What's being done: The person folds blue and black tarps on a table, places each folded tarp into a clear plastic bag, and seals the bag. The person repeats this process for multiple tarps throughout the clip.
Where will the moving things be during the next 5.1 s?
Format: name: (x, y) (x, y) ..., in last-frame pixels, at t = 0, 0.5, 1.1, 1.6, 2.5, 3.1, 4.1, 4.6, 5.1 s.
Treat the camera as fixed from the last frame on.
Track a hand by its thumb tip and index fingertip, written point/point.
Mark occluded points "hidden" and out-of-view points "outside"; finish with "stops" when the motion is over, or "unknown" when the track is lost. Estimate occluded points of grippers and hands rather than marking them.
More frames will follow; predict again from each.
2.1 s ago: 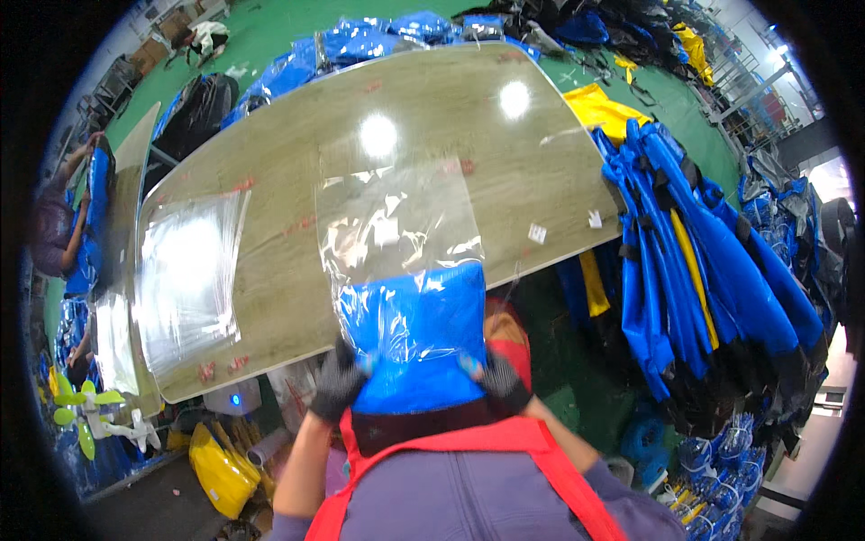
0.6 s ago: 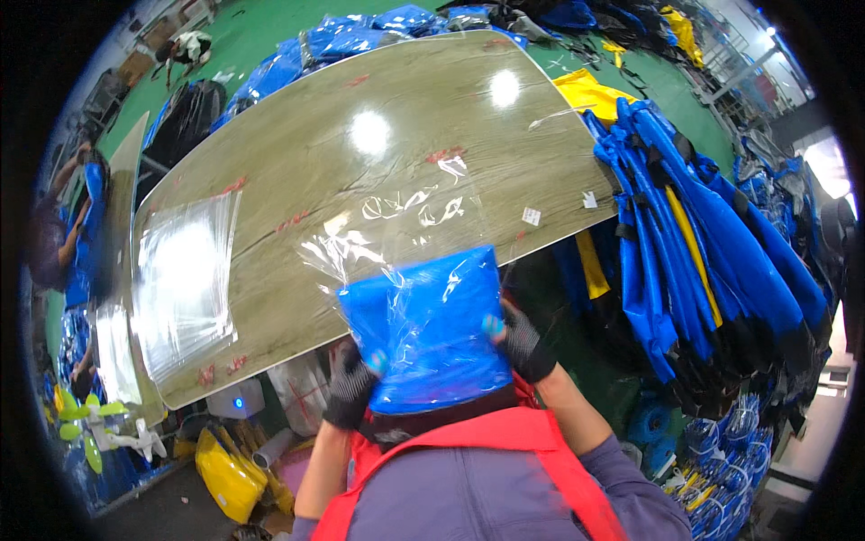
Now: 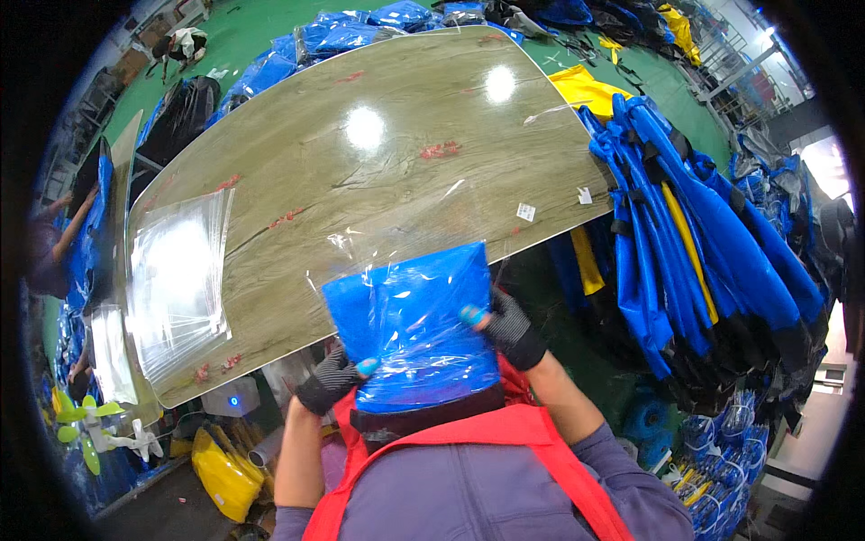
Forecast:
folded blue and black tarp: (416, 341) (415, 344) (423, 376) (399, 327) (412, 361) (406, 371) (397, 351) (393, 348) (400, 348)
clear plastic bag: (411, 304) (411, 321) (426, 379) (401, 351) (413, 383) (407, 391) (399, 364) (395, 355) (398, 342)
left hand: (370, 354)/(368, 325) (359, 336)/(360, 312) (328, 354)/(343, 319) (374, 319)/(351, 278) (365, 368)/(374, 334) (364, 363)/(372, 353) (344, 316)/(324, 276) (307, 303)/(313, 281) (297, 272)/(310, 279)
right hand: (457, 341)/(447, 318) (458, 318)/(445, 307) (494, 271)/(442, 247) (421, 308)/(417, 216) (429, 317)/(406, 271) (445, 351)/(406, 308) (380, 288)/(370, 257) (439, 277)/(429, 252) (442, 227)/(443, 225)

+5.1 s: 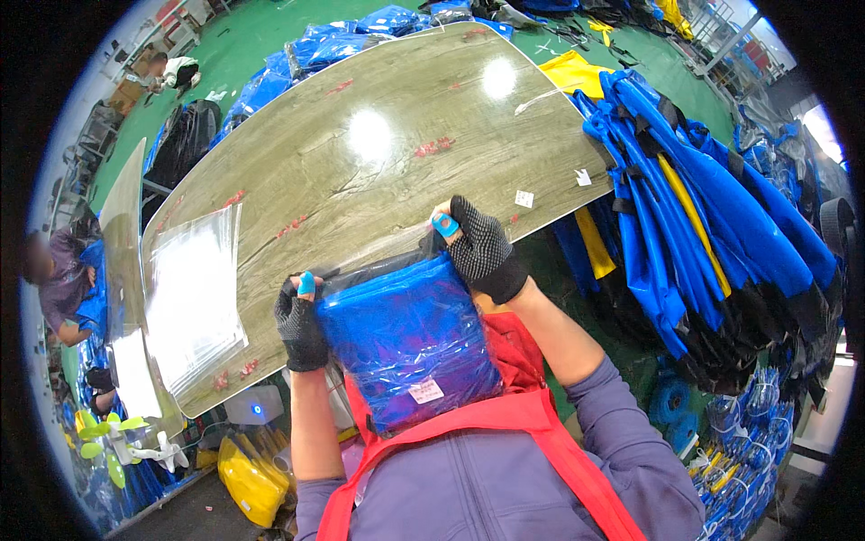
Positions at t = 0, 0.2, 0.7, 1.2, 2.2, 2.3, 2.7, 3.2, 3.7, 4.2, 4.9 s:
folded blue and black tarp: (407, 341) (406, 341) (397, 338) (372, 254) (407, 333) (406, 330) (403, 322) (391, 307) (383, 338) (391, 328) hidden
clear plastic bag: (404, 335) (399, 321) (397, 338) (371, 250) (397, 302) (397, 304) (397, 299) (390, 300) (382, 331) (388, 319) hidden
blue and black tarp with handles: (757, 203) (757, 203) (757, 203) (757, 203) (757, 203) (757, 203) (757, 203) (757, 203) (757, 203) (782, 214) (716, 177)
left hand: (303, 275)/(317, 281) (294, 246)/(304, 259) (333, 224)/(306, 187) (261, 240)/(281, 212) (295, 224)/(320, 219) (297, 221)/(321, 217) (300, 231)/(319, 219) (280, 281)/(305, 262) (284, 303)/(284, 294) (330, 305)/(318, 285) (366, 90)/(411, 113)
right hand: (437, 219)/(439, 218) (428, 186)/(428, 185) (370, 274)/(393, 175) (457, 143)/(432, 145) (389, 181)/(378, 164) (338, 208)/(327, 200) (371, 110)/(376, 110) (465, 219)/(441, 210) (407, 312)/(376, 270) (730, 129)/(729, 112) (626, 345)/(609, 356)

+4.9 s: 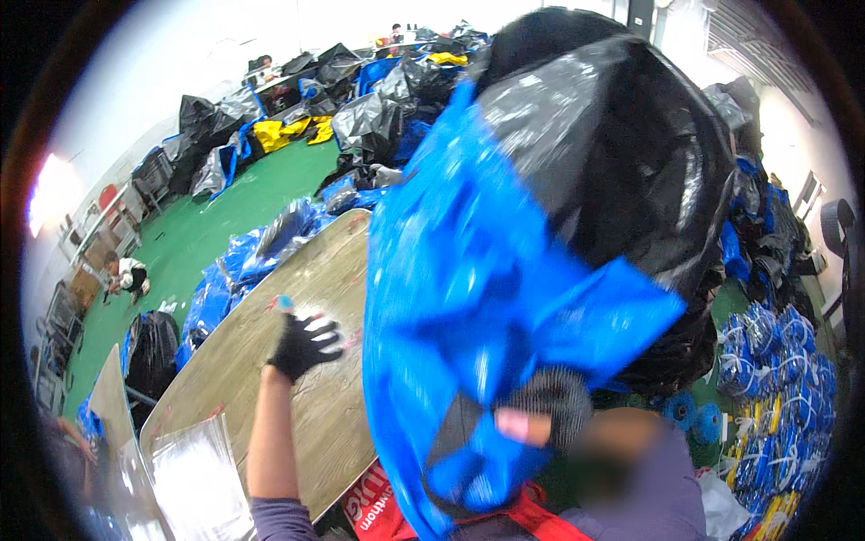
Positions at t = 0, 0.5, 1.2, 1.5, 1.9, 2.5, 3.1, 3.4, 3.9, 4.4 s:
blue and black tarp with handles: (541, 257) (409, 332) (306, 427) (325, 422) (344, 436) (338, 428) (318, 416) (296, 411) (319, 414) (323, 420)
left hand: (290, 309)/(328, 317) (279, 410)/(294, 395) (237, 501)/(227, 497) (299, 537)/(307, 530) outside outside (481, 448)/(475, 426) (374, 439)/(372, 412) (213, 452)/(196, 447) (202, 477)/(198, 472)
right hand: (502, 423)/(505, 434) (426, 505)/(410, 489) (383, 328)/(400, 317) (423, 307)/(429, 311) (495, 329)/(493, 305) (403, 244)/(408, 237) (288, 281)/(292, 269) (265, 324)/(268, 315) (410, 293)/(411, 275) (416, 289)/(426, 273)

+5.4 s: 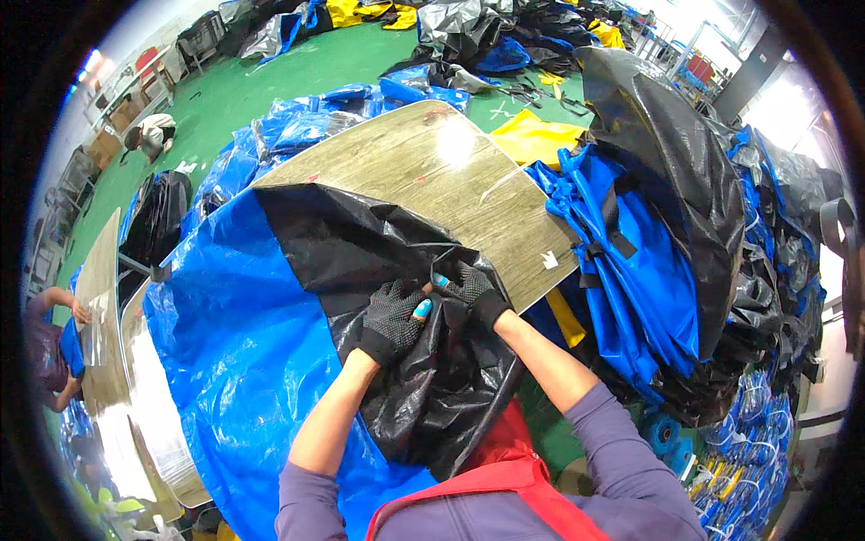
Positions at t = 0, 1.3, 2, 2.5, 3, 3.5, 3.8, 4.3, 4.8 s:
blue and black tarp with handles: (331, 345) (334, 382) (323, 350) (328, 361) (342, 371) (375, 341) (370, 344) (346, 319) (343, 341)
left hand: (431, 309)/(428, 286) outside (491, 417)/(480, 402) (508, 427)/(508, 405) outside outside (193, 359)/(211, 359) (166, 309)/(147, 310) (421, 333)/(409, 277)
right hand: (433, 283)/(439, 263) (440, 189)/(446, 179) (441, 175)/(456, 158) (402, 228)/(412, 174) (455, 251)/(453, 196) (473, 247)/(453, 195) (468, 257)/(451, 205) (493, 215)/(491, 206) (495, 271)/(509, 283)

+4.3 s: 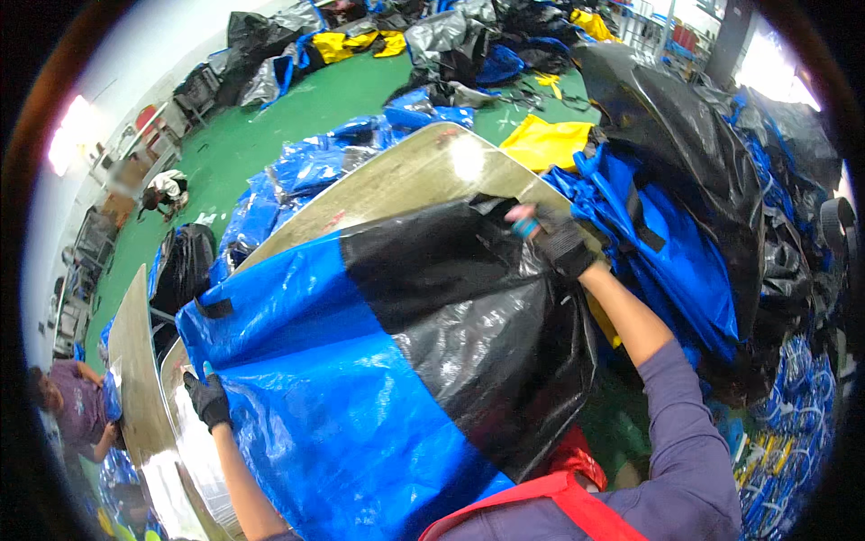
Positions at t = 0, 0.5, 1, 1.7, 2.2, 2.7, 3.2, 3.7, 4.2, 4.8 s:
blue and black tarp with handles: (392, 352) (391, 373) (403, 389) (410, 390) (416, 382) (406, 377) (424, 375) (429, 396) (427, 389) (431, 383)
left hand: (207, 360)/(187, 362) (468, 355)/(449, 302) (427, 345)/(424, 322) (248, 432)/(239, 435) (470, 382)/(475, 346) (515, 411)/(521, 375) (361, 360)/(353, 341) (267, 384)/(254, 371) (238, 413)/(220, 419) (443, 348)/(439, 312)
right hand: (522, 230)/(518, 220) (532, 284)/(546, 294) (544, 277)/(539, 257) (574, 415)/(533, 396) (584, 411)/(561, 391) (386, 199)/(393, 182) (433, 307)/(426, 302) (475, 302)/(445, 279) (470, 288)/(449, 247) (511, 326)/(485, 291)

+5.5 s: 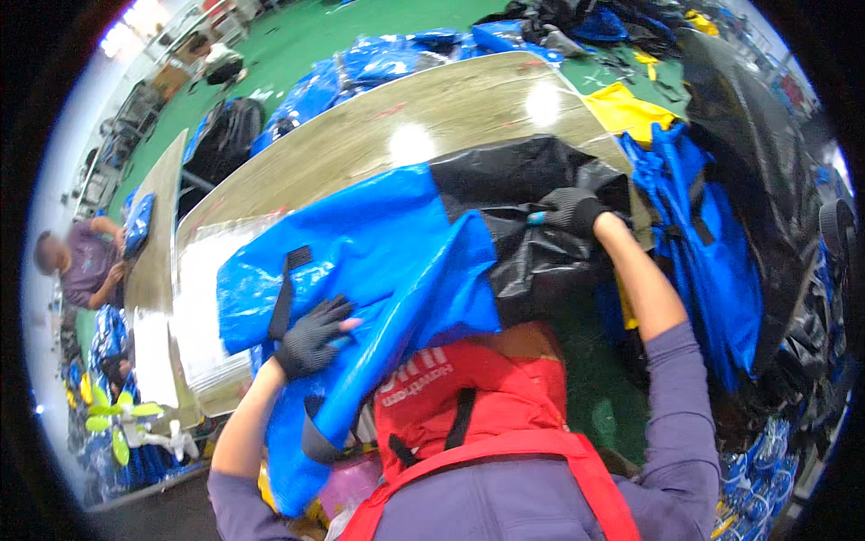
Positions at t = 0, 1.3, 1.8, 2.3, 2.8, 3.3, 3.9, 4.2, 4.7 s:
blue and black tarp with handles: (419, 264) (445, 275) (452, 319) (455, 294) (433, 288) (436, 288) (461, 283) (463, 286) (400, 316)
left hand: (347, 348)/(365, 323) (459, 305)/(481, 278) (454, 352)/(479, 331) (514, 299)/(517, 277) (241, 379)/(259, 362) (270, 339)/(257, 330) (496, 295)/(490, 242) (520, 298)/(507, 239) (520, 326)/(511, 297)
right hand: (525, 222)/(539, 213) (538, 308)/(533, 289) (565, 369)/(577, 347) (523, 256)/(533, 248) (504, 212)/(518, 212) (525, 212)/(546, 215) (544, 230)/(545, 213) (600, 252)/(609, 232) (461, 303)/(449, 266)

